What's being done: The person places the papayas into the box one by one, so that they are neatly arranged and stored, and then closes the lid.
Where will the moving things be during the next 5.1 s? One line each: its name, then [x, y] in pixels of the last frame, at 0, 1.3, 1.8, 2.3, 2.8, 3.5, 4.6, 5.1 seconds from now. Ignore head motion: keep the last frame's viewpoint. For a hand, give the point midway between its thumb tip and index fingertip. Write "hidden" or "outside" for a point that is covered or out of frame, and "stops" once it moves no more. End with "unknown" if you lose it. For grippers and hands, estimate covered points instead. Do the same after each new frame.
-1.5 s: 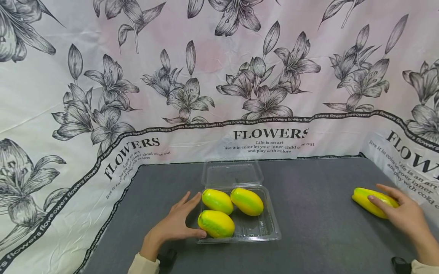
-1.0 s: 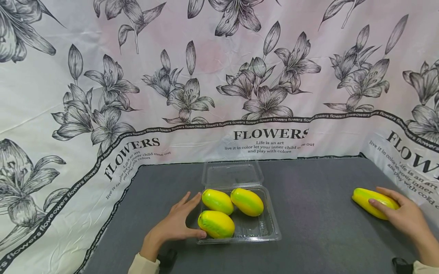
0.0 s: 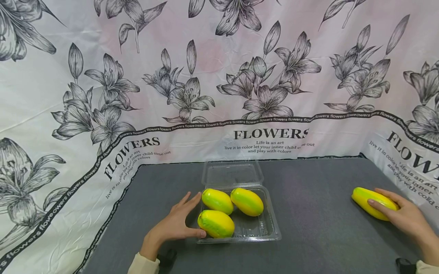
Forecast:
yellow-green papaya: [375, 204] [312, 182] [286, 182] [271, 186] [261, 196] [253, 207] [248, 221] [249, 223]
right hand: [377, 191] [312, 175] [287, 176] [272, 181] [263, 191] [253, 202] [247, 216] [247, 220]

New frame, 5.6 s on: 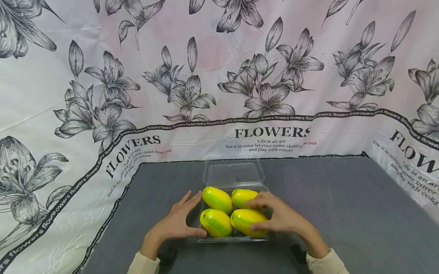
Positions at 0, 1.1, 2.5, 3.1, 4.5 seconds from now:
right hand: [250, 215] [268, 176] [264, 158] [268, 155] [272, 166]

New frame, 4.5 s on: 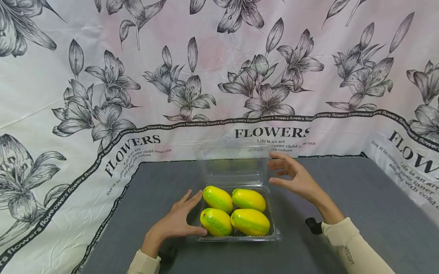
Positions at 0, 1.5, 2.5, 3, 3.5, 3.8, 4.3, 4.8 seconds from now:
left hand: [208, 208] [208, 207] [200, 196] [206, 206] [206, 209] [207, 210] [209, 209] [209, 206]
right hand: [272, 166] [280, 199] [278, 202] [278, 209] [276, 214] [276, 215] [276, 214] [277, 209]

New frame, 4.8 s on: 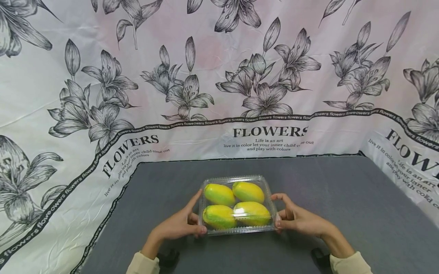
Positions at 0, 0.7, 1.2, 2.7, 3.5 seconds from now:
clear plastic box with hinged lid: [237, 205] [238, 202] [240, 196] [241, 188] [239, 191]

